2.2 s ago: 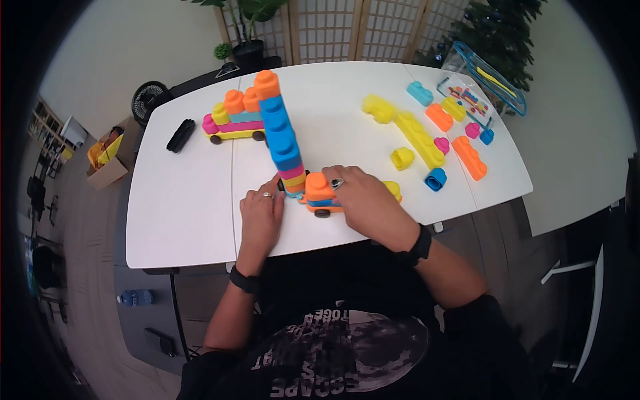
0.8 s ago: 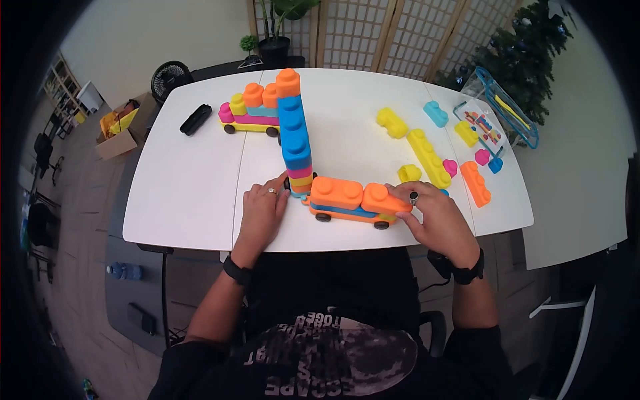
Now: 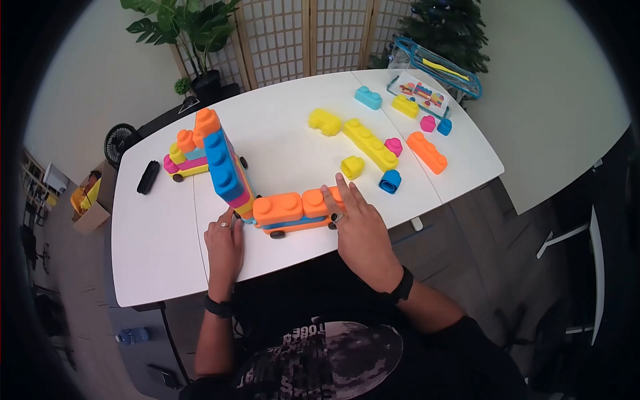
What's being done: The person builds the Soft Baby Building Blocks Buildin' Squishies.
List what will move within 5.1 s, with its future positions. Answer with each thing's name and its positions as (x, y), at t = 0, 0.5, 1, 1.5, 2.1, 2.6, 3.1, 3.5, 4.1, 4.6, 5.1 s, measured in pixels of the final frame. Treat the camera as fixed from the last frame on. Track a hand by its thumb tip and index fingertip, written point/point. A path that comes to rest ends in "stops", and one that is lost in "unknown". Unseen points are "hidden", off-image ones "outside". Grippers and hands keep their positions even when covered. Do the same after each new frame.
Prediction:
yellow two-stud block: (324, 122) (324, 122) (324, 122) (324, 122) (320, 118) (311, 127) (311, 148) (307, 148) (271, 199) (270, 205) (274, 202)
right hand: (348, 224)/(327, 186) (331, 242)/(337, 191) (405, 163)/(414, 161) (352, 144)/(348, 127) (327, 135)/(330, 116) (322, 136)/(321, 119) (321, 157)/(321, 137) (322, 148)/(316, 127) (285, 211)/(262, 178) (281, 220)/(268, 188) (354, 173)/(345, 150)

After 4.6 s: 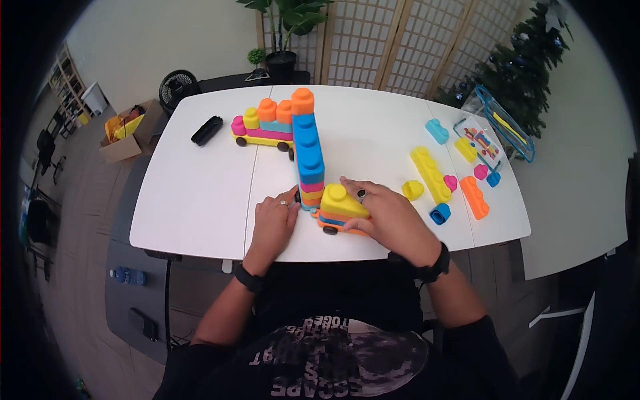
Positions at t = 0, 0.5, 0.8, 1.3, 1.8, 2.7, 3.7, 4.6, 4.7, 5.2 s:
yellow single-stud block: (413, 190) (418, 182) (393, 204) (383, 210) (384, 218) stops
blue single-stud block: (440, 213) (440, 213) (440, 213) (440, 213) (441, 213) (433, 211) (405, 226) stops
long yellow four-stud block: (430, 173) (430, 173) (430, 173) (430, 173) (430, 173) (430, 173) (430, 173) (377, 191) stops
right hand: (351, 218)/(348, 185) (415, 197)/(413, 174) (396, 221)/(400, 200) (389, 228)/(384, 182) (450, 209)/(458, 200) (434, 220)/(445, 202) (432, 213)/(441, 186) (421, 219)/(408, 193) (419, 219)/(403, 193) (425, 220)/(400, 195)

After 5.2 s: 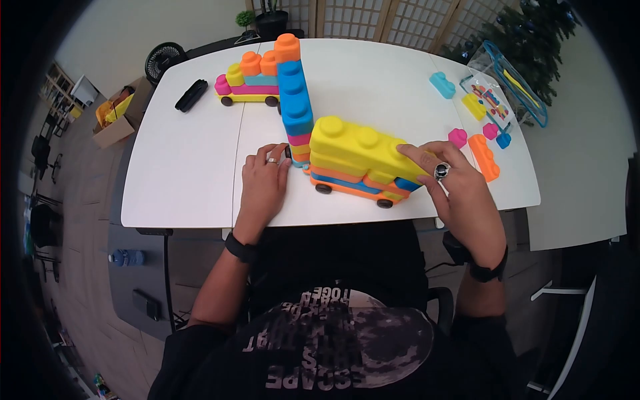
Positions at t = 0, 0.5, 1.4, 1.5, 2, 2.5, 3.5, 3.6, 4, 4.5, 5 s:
yellow two-stud block: (338, 164) (338, 164) (338, 164) (338, 164) (338, 164) (338, 164) (338, 164) (338, 164) (338, 164) (362, 152) (404, 115)
yellow single-stud block: (380, 177) (380, 177) (380, 177) (380, 177) (380, 177) (380, 177) (380, 177) (380, 177) (380, 177) (395, 173) (422, 138)
long yellow four-stud block: (370, 147) (376, 151) (374, 158) (374, 158) (374, 158) (374, 158) (374, 158) (374, 158) (374, 158) (390, 153) (423, 122)
light blue two-stud block: (442, 85) (442, 85) (444, 84) (441, 85) (411, 101) (364, 134) (379, 141) (379, 141) (379, 141) (403, 133) (438, 104)
pink single-stud block: (457, 138) (457, 138) (457, 138) (457, 138) (457, 138) (457, 138) (461, 135) (465, 129) (440, 160) (441, 168) (456, 141)
colorful toy block train: (297, 123) (297, 123) (297, 123) (297, 123) (297, 123) (297, 123) (297, 123) (297, 123) (301, 119) (309, 97) (342, 81)
left hand: (285, 162)/(283, 146) (286, 164)/(283, 149) (287, 164)/(284, 148) (287, 163)/(283, 147) (289, 164)/(285, 146) (289, 164)/(287, 147) (288, 163)/(286, 146) (287, 163)/(286, 142) (325, 195)/(288, 134) (373, 190)/(313, 123) (396, 159)/(352, 103)
right hand: (432, 178)/(401, 148) (363, 180)/(352, 136) (456, 96)/(458, 79) (449, 87)/(450, 70) (427, 117)/(403, 71) (386, 167)/(371, 110) (458, 143)/(465, 128) (458, 135)/(468, 122) (433, 181)/(436, 132) (411, 187)/(446, 141) (431, 152)/(465, 118)

